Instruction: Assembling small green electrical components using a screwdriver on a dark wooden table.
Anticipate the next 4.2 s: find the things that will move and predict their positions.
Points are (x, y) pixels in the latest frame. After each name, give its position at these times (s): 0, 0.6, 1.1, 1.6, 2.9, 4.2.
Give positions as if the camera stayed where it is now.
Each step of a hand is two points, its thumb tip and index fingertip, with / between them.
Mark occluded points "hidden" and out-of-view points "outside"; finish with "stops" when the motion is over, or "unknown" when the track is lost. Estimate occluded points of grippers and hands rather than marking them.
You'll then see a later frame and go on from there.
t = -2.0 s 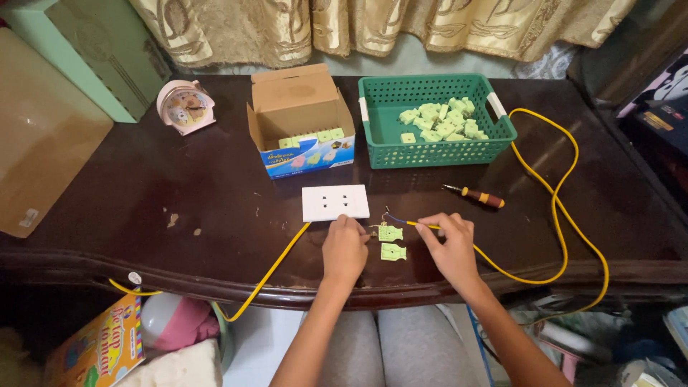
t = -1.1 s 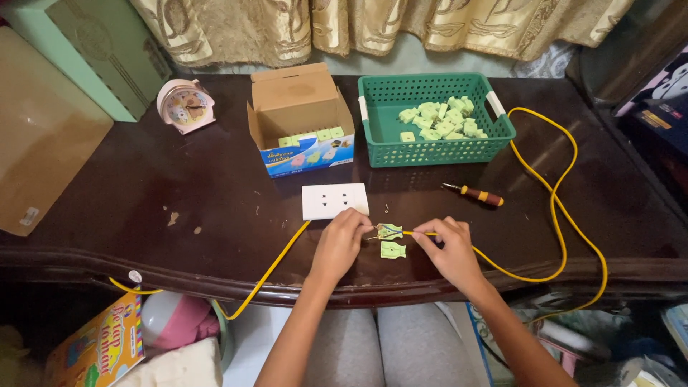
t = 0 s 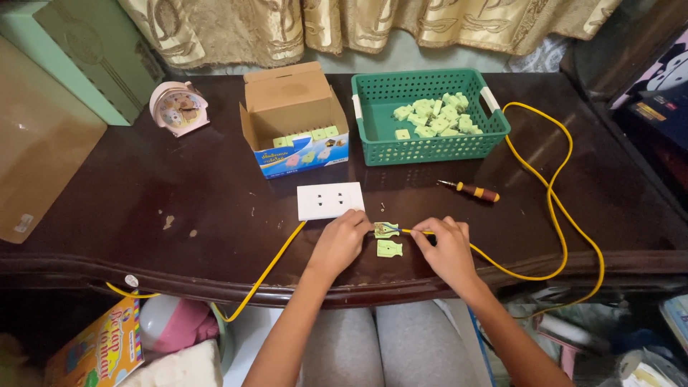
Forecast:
green plug cover half: (389, 248) (389, 248) (387, 253) (384, 251) (387, 230) (388, 231)
left hand: (365, 229)/(368, 234) (364, 232)/(368, 238) (387, 264)/(376, 253) (386, 261)/(385, 244) (379, 239)/(389, 224) (385, 240)/(385, 227)
right hand: (413, 234)/(415, 232) (414, 235)/(414, 233) (413, 234)/(414, 233) (413, 234)/(413, 233) (397, 237)/(389, 226) (396, 235)/(387, 225)

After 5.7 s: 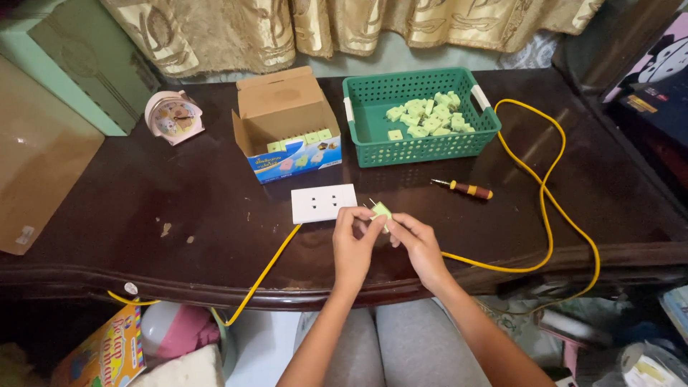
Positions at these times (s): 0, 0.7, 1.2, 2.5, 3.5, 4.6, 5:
green plug body with metal prongs: (381, 214) (364, 194) (352, 202) (354, 211) stops
green plug cover half: (382, 213) (367, 194) (353, 203) (355, 211) stops
long yellow plug cable: (541, 193) (531, 190) (528, 185) (525, 187) stops
maroon and yellow screwdriver: (466, 189) (466, 189) (466, 189) (466, 189) (466, 189) (386, 222) (386, 223)
left hand: (384, 218)/(371, 219) (368, 209)/(363, 194) (357, 213)/(352, 205) (354, 214)/(357, 208) (348, 215)/(352, 208) (350, 215)/(350, 210) (353, 217)/(352, 210)
right hand: (391, 223)/(383, 222) (371, 229)/(371, 195) (374, 202)/(375, 197) (352, 198)/(355, 199) (431, 180)/(437, 163) (371, 226)/(381, 218) (370, 211)/(371, 211)

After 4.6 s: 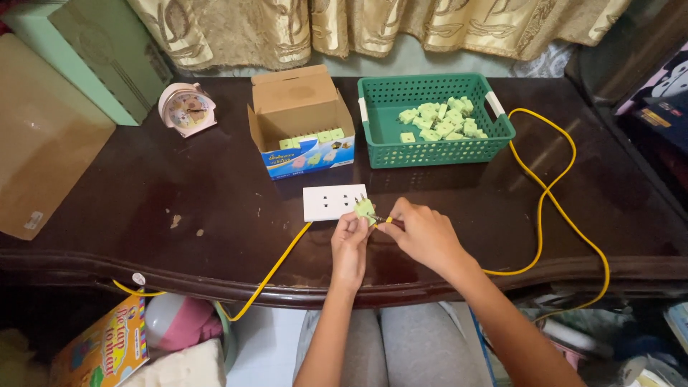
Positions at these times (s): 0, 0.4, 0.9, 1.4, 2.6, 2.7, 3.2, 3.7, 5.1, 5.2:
green plug cover half: (365, 210) (367, 211) (367, 211) (366, 210) (373, 212) (373, 212) stops
maroon and yellow screwdriver: (402, 225) (403, 226) (404, 224) (402, 224) (407, 230) (408, 230) (407, 227) (409, 228) (409, 236) (406, 241)
left hand: (364, 217)/(364, 212) (367, 218)/(366, 211) (366, 218)/(367, 211) (364, 216)/(366, 210) (372, 221)/(371, 213) stops
right hand: (386, 228)/(396, 220) (387, 213)/(387, 213) (388, 231)/(398, 219) (386, 229)/(397, 224) (383, 236)/(398, 223) (388, 235)/(399, 227) (385, 222)/(395, 215) (395, 213)/(409, 239) (395, 222)/(398, 240) (394, 216)/(395, 241)

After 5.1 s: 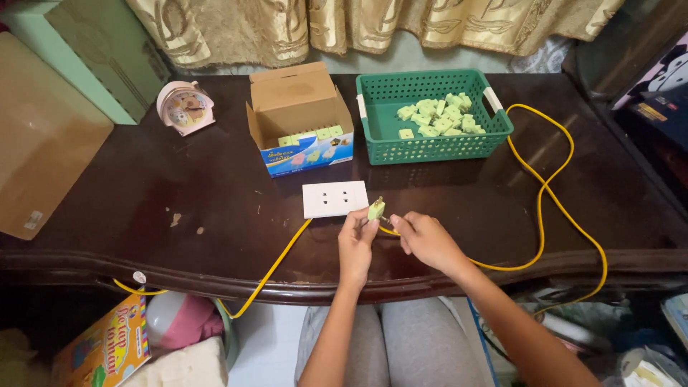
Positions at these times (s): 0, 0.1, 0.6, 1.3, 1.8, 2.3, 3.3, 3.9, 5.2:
green plug body with metal prongs: (375, 210) (375, 209) (373, 209) (373, 209) (372, 209) (372, 208) (377, 211) (362, 207) (350, 180)
green plug cover half: (377, 211) (377, 210) (375, 210) (375, 210) (374, 210) (374, 209) (379, 212) (363, 207) (350, 181)
long yellow plug cable: (540, 195) (539, 194) (540, 194) (538, 193) (539, 194) (538, 194) (539, 195) (537, 195) (507, 176)
maroon and yellow screwdriver: (407, 232) (405, 237) (407, 232) (402, 238) (401, 243) (399, 245) (407, 243) (425, 209) (435, 205)
left hand: (376, 221)/(375, 211) (374, 220)/(374, 209) (373, 219)/(373, 209) (371, 219)/(371, 208) (370, 220)/(371, 209) (371, 220)/(371, 209) (375, 221)/(375, 210) (366, 214)/(362, 200) (349, 214)/(305, 188)
right hand: (394, 218)/(397, 237) (392, 213)/(394, 237) (388, 231)/(403, 233) (379, 234)/(387, 240) (389, 218)/(385, 239) (385, 223)/(377, 245) (398, 218)/(391, 241) (413, 203)/(416, 200) (342, 187)/(349, 176)

